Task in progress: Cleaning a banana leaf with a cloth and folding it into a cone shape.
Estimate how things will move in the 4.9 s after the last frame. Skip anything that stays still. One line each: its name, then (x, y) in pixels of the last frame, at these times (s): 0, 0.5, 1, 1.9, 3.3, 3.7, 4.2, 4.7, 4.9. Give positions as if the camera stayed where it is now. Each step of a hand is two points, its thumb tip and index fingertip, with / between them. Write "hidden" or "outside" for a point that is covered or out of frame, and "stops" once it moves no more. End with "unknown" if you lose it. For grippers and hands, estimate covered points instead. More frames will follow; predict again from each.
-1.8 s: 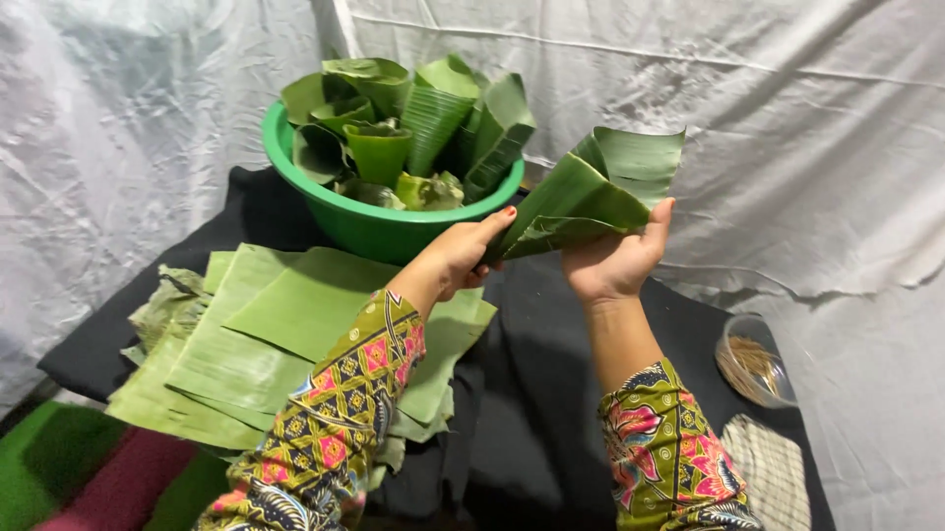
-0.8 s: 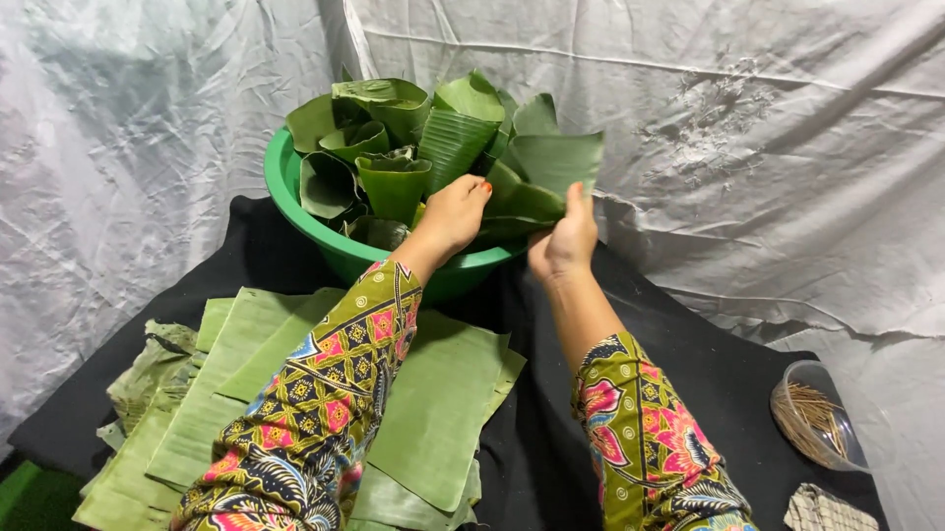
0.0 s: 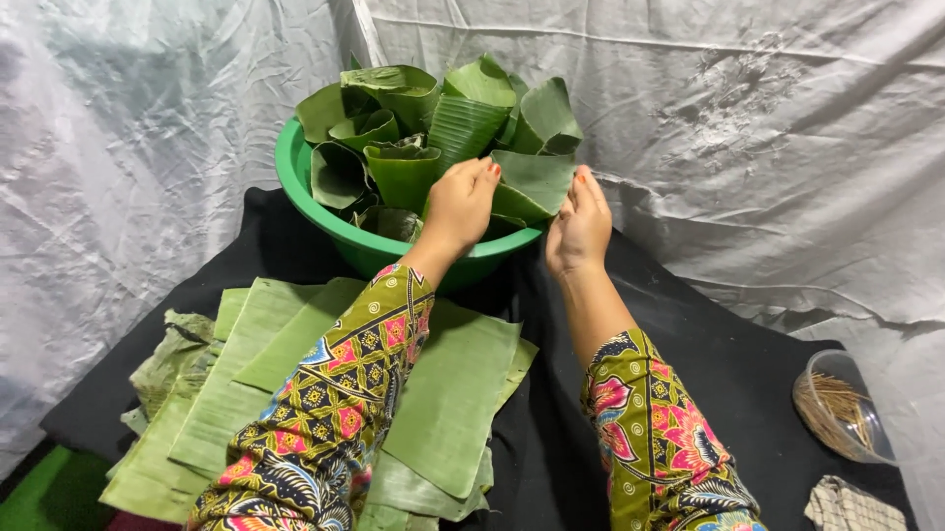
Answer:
folded banana leaf cone: (523, 190) (501, 196) stops
flat rectangular banana leaf piece: (428, 378) (428, 378) (428, 378) (392, 362) (401, 384) (466, 385) (583, 394) (673, 413) (680, 420)
left hand: (496, 172)/(493, 162) (366, 160)/(383, 142) (262, 292)/(264, 272) (258, 362)/(264, 351) (270, 426)/(276, 381) (342, 424)/(344, 377) (465, 423)/(469, 374) (558, 432)/(563, 388) (567, 436)/(571, 394)
right hand: (580, 181)/(586, 167) (609, 217)/(622, 194) (507, 322)/(517, 285) (462, 412)/(490, 367) (497, 456)/(508, 391) (563, 461)/(573, 396) (677, 488)/(695, 426) (766, 527)/(790, 469) outside/(798, 472)

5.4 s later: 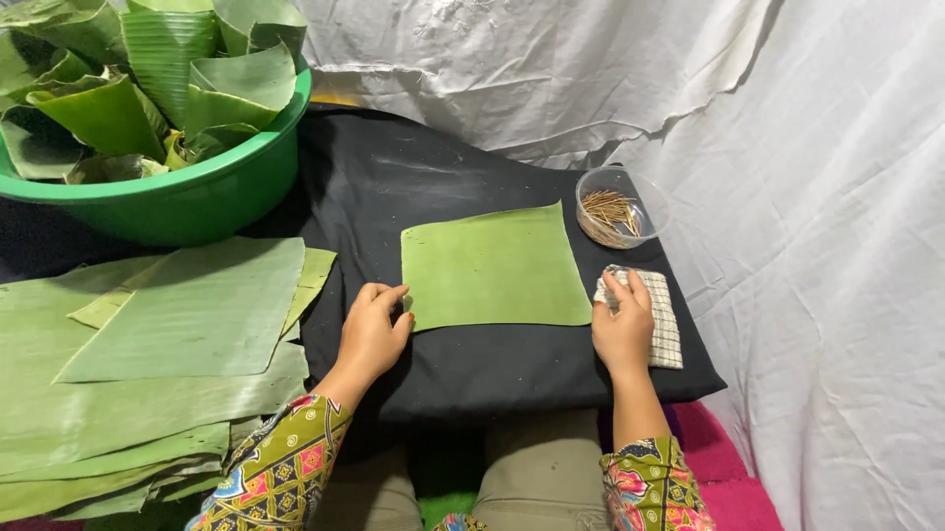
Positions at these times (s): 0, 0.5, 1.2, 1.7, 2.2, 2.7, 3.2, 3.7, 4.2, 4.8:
white checkered cloth: (650, 317) (633, 296) (647, 293) (500, 253) (479, 268) (543, 257) (450, 256) (527, 236) (478, 237) (467, 239)
left hand: (409, 319)/(404, 291) (411, 329)/(404, 298) (420, 313)/(408, 276) stops
right hand: (599, 306)/(607, 271) (607, 306)/(633, 281) (640, 298)/(657, 275) (492, 278)/(506, 240) (465, 291)/(468, 257) (524, 273)/(535, 244) (432, 275)/(435, 246) (511, 250)/(520, 222) (456, 251)/(466, 224) (456, 258)/(458, 230)

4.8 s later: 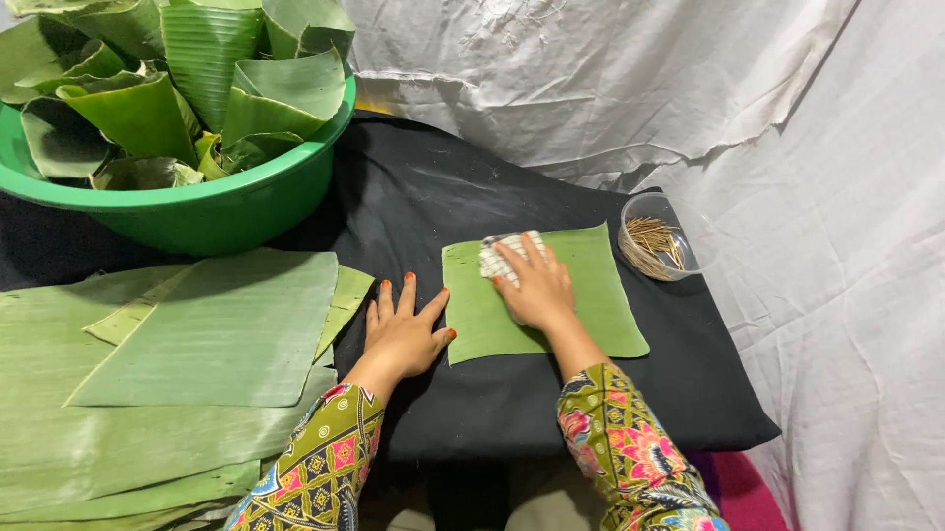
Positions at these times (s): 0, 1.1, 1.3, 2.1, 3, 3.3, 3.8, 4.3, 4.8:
white checkered cloth: (511, 260) (496, 279) (527, 278) (508, 291) (587, 301) (531, 300) (528, 308) (583, 300) (504, 300)
right hand: (497, 278)/(498, 248) (482, 304)/(486, 267) (510, 300)/(515, 263) (485, 314)/(494, 276) (567, 321)/(578, 283) (506, 325)/(519, 285) (513, 335)/(519, 293) (558, 320)/(573, 283) (490, 325)/(494, 284)

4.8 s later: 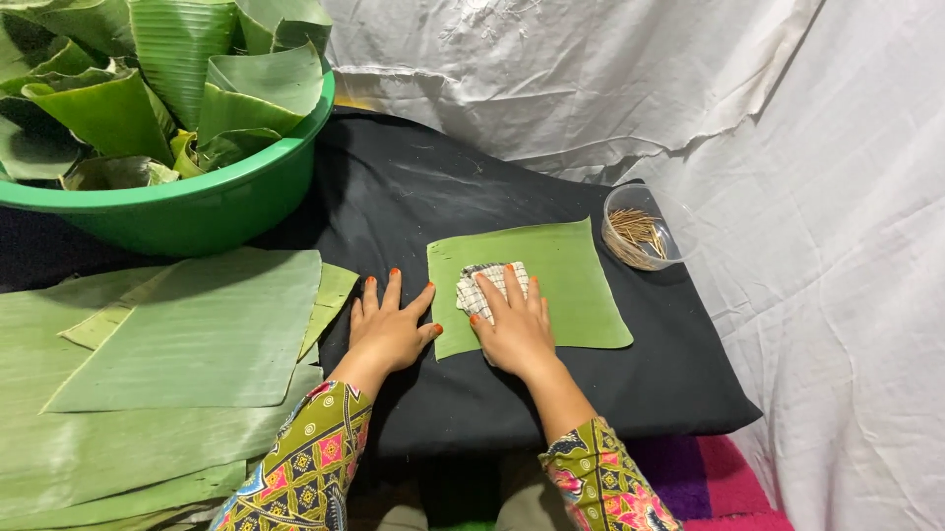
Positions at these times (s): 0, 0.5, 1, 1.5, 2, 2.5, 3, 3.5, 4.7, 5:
white checkered cloth: (492, 294) (555, 289) (497, 282) (490, 294) (567, 276) (463, 268) (549, 252) (507, 295) (520, 303) (526, 294)
right hand: (478, 318)/(481, 278) (540, 308)/(549, 271) (477, 304)/(487, 267) (480, 317)/(485, 277) (551, 292)/(564, 260) (454, 293)/(455, 258) (536, 268)/(543, 238) (498, 307)/(508, 270) (614, 323)/(618, 297) (614, 324)/(618, 297)

